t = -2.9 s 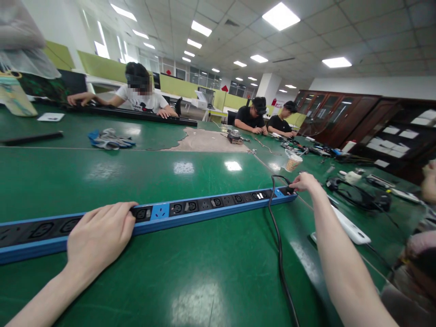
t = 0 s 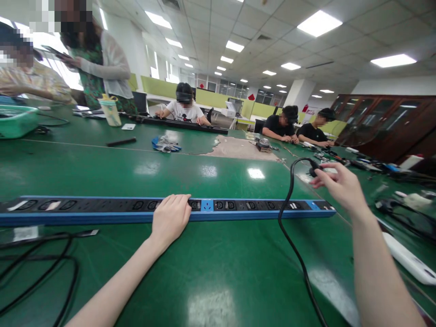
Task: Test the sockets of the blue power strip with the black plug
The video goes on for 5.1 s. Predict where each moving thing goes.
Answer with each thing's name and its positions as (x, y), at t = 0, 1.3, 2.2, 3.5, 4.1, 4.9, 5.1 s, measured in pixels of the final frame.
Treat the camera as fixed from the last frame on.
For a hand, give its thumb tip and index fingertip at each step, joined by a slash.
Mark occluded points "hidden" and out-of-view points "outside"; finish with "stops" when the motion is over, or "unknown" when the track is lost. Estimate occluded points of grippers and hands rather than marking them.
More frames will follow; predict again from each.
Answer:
black plug with cord: (315, 170) (101, 187) (61, 205) (54, 208) (46, 212) stops
left hand: (188, 204)/(193, 196) (56, 214)/(71, 202) (47, 214)/(64, 202) (46, 215)/(64, 202) (48, 214)/(64, 200) (52, 214)/(68, 201) (52, 214)/(67, 201)
right hand: (316, 172)/(319, 167) (96, 179)/(105, 181) (58, 195)/(76, 192) (50, 199)/(67, 197) (50, 210)/(56, 210) (58, 210)/(63, 199) (59, 208)/(65, 201)

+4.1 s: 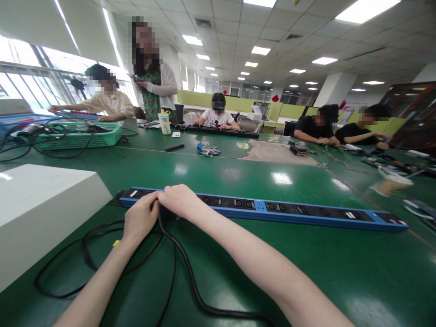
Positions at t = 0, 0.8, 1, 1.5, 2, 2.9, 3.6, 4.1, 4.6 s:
black plug with cord: (161, 199) (162, 199) (162, 200) (165, 199) (165, 200) (189, 185) (177, 193) (185, 199) (202, 169)
left hand: (158, 201)/(163, 192) (160, 201)/(165, 193) (160, 201)/(165, 192) (161, 201)/(167, 193) (161, 201)/(166, 193) (160, 202)/(167, 193) (180, 194)/(185, 188) (191, 205)/(182, 181) (167, 200)/(170, 189)
right hand: (164, 198)/(165, 199) (168, 199)/(168, 191) (168, 197)/(168, 193) (171, 197)/(170, 196) (171, 199)/(168, 195) (202, 191)/(194, 182) (216, 172)/(208, 171) (195, 201)/(186, 195) (210, 171)/(207, 167)

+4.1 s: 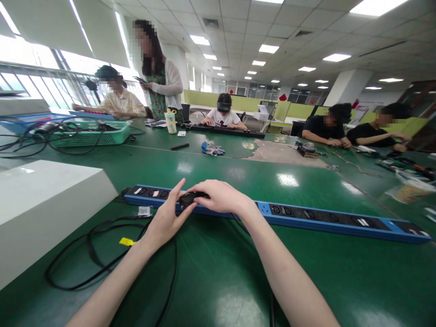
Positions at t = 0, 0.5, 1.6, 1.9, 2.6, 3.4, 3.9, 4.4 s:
black plug with cord: (187, 199) (205, 169) (174, 192) stops
left hand: (193, 205)/(184, 180) (169, 199)/(172, 188) stops
right hand: (197, 201)/(188, 195) (213, 170)/(210, 166) (181, 189)/(181, 191) (180, 192)/(182, 194) (179, 194)/(184, 197) (175, 195)/(179, 197) (181, 192)/(182, 194) (185, 191)/(185, 192)

